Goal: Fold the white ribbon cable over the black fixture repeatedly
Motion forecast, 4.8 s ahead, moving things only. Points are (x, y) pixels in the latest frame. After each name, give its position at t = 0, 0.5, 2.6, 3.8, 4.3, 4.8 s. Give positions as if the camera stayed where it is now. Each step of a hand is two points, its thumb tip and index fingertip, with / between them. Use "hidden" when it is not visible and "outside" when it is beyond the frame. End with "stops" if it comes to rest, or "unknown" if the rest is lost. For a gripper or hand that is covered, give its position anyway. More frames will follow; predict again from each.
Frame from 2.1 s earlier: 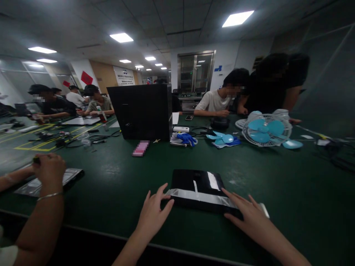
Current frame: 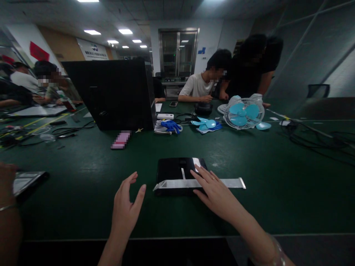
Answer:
white flat ribbon cable: (194, 183) hidden (297, 159) (206, 213) (204, 211) (200, 212)
glossy black rectangular fixture: (184, 177) hidden (290, 172) (290, 172) (253, 163) (192, 174)
left hand: (143, 184)/(136, 173) (140, 194)/(134, 183) (139, 195)/(134, 184) (162, 207)/(158, 201) (159, 206)/(162, 205) (157, 208)/(160, 207)

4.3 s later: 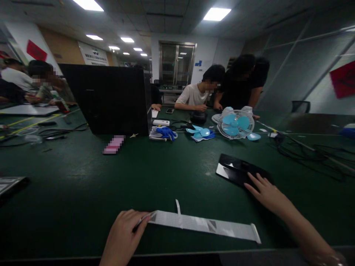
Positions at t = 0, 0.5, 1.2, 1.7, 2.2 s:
white flat ribbon cable: (195, 223) (191, 224) (194, 203) (193, 196) (193, 197)
glossy black rectangular fixture: (244, 173) (185, 183) stops
left hand: (149, 217)/(152, 216) (147, 219)/(150, 219) (153, 204)/(155, 204) (157, 191)/(156, 189) (153, 192)/(142, 176)
right hand: (246, 184)/(250, 174) (193, 198)/(191, 179) (197, 208)/(184, 200) (195, 200)/(181, 193) (198, 203)/(185, 186)

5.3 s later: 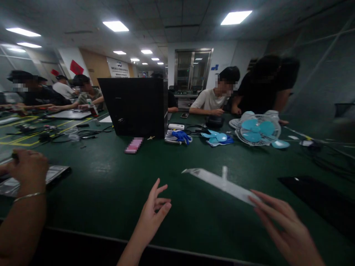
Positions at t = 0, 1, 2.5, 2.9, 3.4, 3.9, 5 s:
white flat ribbon cable: (239, 192) (192, 215) (213, 202) (210, 200) (210, 198) (209, 198) (305, 205)
glossy black rectangular fixture: (319, 199) (305, 197) (198, 186) (198, 186) (198, 186) (198, 186) (287, 187)
left hand: (168, 199)/(159, 180) (142, 208)/(146, 200) (173, 189)/(176, 187) (172, 187)/(170, 182) (169, 194)/(176, 186) (173, 192)/(175, 181) (173, 197)/(176, 187)
right hand: (261, 217)/(250, 201) (296, 207)/(303, 200) (209, 207)/(197, 198) (203, 207)/(193, 197) (203, 206)/(194, 198) (201, 206)/(191, 193) (282, 196)/(276, 187)

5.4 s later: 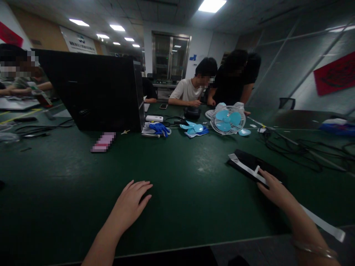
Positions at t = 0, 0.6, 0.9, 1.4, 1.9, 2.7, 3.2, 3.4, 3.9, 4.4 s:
white flat ribbon cable: (269, 183) (265, 171) (207, 182) (193, 208) (184, 187) (173, 226) (175, 236) (173, 232) (180, 187) (181, 181)
glossy black rectangular fixture: (256, 170) (259, 172) (259, 172) (259, 172) (258, 171) (192, 169) (168, 175) stops
left hand: (150, 196)/(153, 185) (150, 195)/(152, 182) (150, 192)/(141, 167) (156, 216)/(159, 212) (153, 199)/(155, 199) (146, 204)/(144, 206) (148, 197)/(147, 200) (145, 193)/(144, 196) (146, 184)/(148, 184) (152, 181)/(151, 180)
right hand: (259, 180)/(260, 169) (273, 177)/(268, 169) (220, 190)/(209, 179) (210, 209)/(194, 201) (248, 177)/(253, 170) (194, 185)/(191, 174) (173, 190)/(167, 180) (173, 217)/(172, 180) (194, 194)/(182, 185) (195, 185)/(182, 178)

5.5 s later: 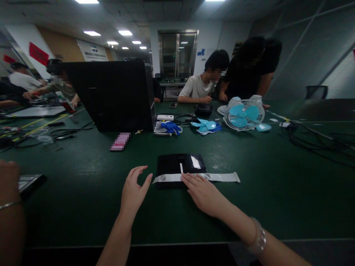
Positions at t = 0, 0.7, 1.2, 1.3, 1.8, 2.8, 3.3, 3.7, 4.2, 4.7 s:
white flat ribbon cable: (194, 177) (194, 176) (235, 174) (249, 175) (263, 176) (287, 179) (271, 163) (192, 195) (186, 191) (186, 212)
glossy black rectangular fixture: (182, 171) (182, 170) (223, 164) (237, 164) (251, 165) (279, 168) (279, 168) (279, 168) (281, 167) (231, 160)
left hand: (150, 173)/(146, 167) (148, 174)/(145, 168) (147, 175)/(145, 168) (148, 174)/(144, 168) (147, 175)/(145, 168) (148, 176)/(147, 169) (150, 177)/(147, 167) (158, 187)/(159, 172) (152, 179)/(157, 178) (152, 185)/(158, 187)
right hand: (189, 190)/(179, 178) (179, 188)/(176, 168) (217, 176)/(218, 160) (230, 174)/(231, 160) unknown

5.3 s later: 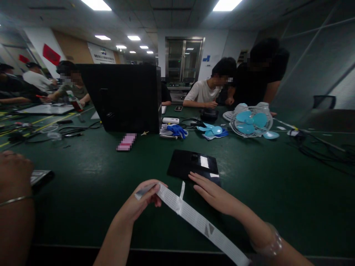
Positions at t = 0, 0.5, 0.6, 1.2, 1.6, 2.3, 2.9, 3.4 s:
white flat ribbon cable: (194, 218) (200, 191) (202, 190) (205, 177) (205, 175) (204, 178) (204, 189) (204, 189)
glossy black rectangular fixture: (195, 167) (195, 167) (195, 167) (195, 167) (195, 167) (194, 169) (192, 180) (190, 179)
left hand: (160, 185)/(165, 188) (169, 180)/(169, 181) (172, 178)/(172, 178) (178, 169)/(173, 168) (177, 170)/(173, 170) (178, 181)/(171, 164) (168, 180)/(164, 176) (155, 175)/(155, 176)
right hand: (196, 187)/(189, 176) (216, 203)/(203, 188) (219, 199)/(205, 187) (221, 184)/(209, 175) (200, 185)/(195, 172) (199, 189)/(193, 176) (203, 200)/(193, 185) (203, 197)/(198, 168)

